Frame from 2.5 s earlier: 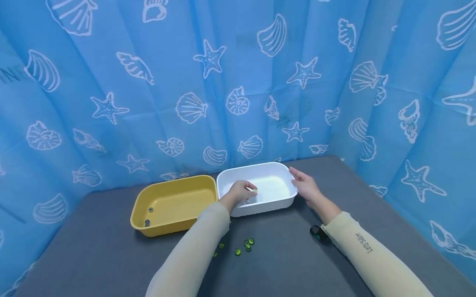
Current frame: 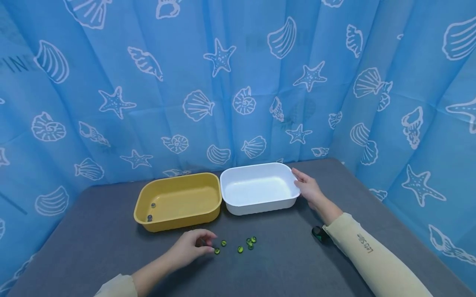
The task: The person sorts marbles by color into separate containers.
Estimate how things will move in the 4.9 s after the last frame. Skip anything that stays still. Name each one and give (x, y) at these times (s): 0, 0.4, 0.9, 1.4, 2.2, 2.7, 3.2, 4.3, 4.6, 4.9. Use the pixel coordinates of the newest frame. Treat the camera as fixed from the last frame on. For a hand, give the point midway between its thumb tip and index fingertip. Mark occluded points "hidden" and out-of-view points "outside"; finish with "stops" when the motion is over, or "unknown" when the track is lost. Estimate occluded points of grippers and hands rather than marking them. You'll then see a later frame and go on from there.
green glass marble: (217, 251) (217, 251) (217, 250) (217, 250) (221, 250) (226, 240) (232, 222) (261, 183) (260, 173) (259, 174)
left hand: (221, 245) (223, 253) (224, 252) (224, 253) (227, 252) (234, 243) (238, 225) (265, 186) (264, 175) (262, 175)

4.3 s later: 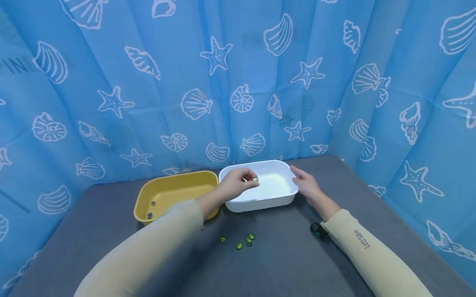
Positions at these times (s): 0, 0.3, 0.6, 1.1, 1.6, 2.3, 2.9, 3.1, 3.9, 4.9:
green glass marble: (256, 180) (256, 170) (256, 171) (255, 173) (253, 181) stops
left hand: (262, 183) (262, 173) (260, 173) (257, 174) (256, 187) (254, 185) (245, 185) (240, 189) (230, 205) (226, 232)

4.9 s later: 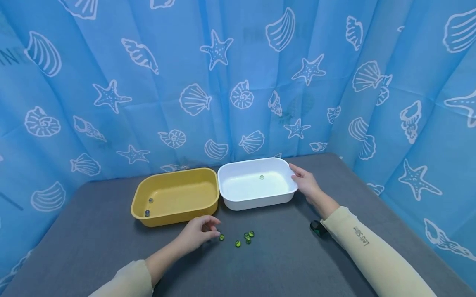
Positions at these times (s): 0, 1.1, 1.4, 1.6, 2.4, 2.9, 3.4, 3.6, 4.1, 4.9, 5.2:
green glass marble: (222, 237) (222, 236) (223, 237) (222, 236) (222, 236) (223, 233) (230, 220) (235, 209) (241, 187) (244, 178) (246, 173)
left hand: (225, 230) (229, 239) (229, 239) (229, 240) (229, 239) (229, 235) (236, 222) (240, 210) (244, 189) (247, 179) (248, 174)

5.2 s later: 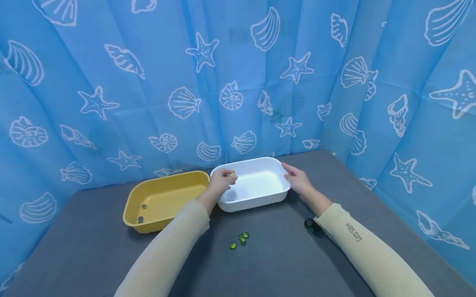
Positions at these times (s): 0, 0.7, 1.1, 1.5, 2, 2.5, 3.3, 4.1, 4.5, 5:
green glass marble: (234, 174) (238, 172) (239, 176) (238, 178) (239, 183) stops
left hand: (240, 175) (245, 179) (246, 186) (245, 188) (244, 181) (238, 181) (227, 211) (221, 219) (221, 222) (222, 227)

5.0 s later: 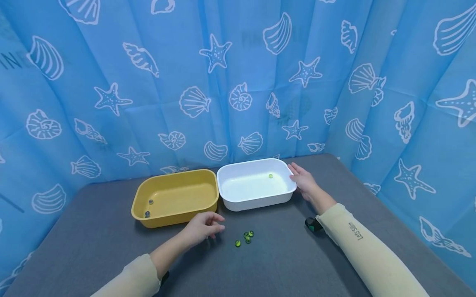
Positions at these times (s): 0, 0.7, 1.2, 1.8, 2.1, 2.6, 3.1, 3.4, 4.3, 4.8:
green glass marble: (238, 243) (238, 243) (238, 243) (238, 242) (238, 242) (238, 239) (241, 225) (244, 209) (244, 178) (247, 176)
left hand: (229, 224) (237, 240) (242, 239) (244, 243) (245, 244) (244, 241) (247, 228) (250, 213) (251, 179) (253, 177)

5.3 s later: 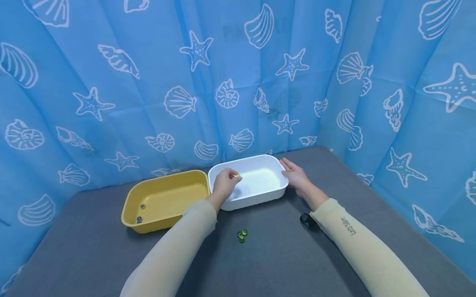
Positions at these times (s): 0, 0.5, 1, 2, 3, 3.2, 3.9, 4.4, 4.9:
green glass marble: (239, 175) (240, 181) (241, 188) stops
dark green glass marble: (239, 233) (239, 233) (239, 233) (239, 233) (239, 233) (239, 233) (241, 232) (239, 230) (236, 219)
left hand: (244, 176) (246, 184) (247, 192) (235, 190) (239, 234) (242, 235) (245, 234) (241, 234) (240, 223)

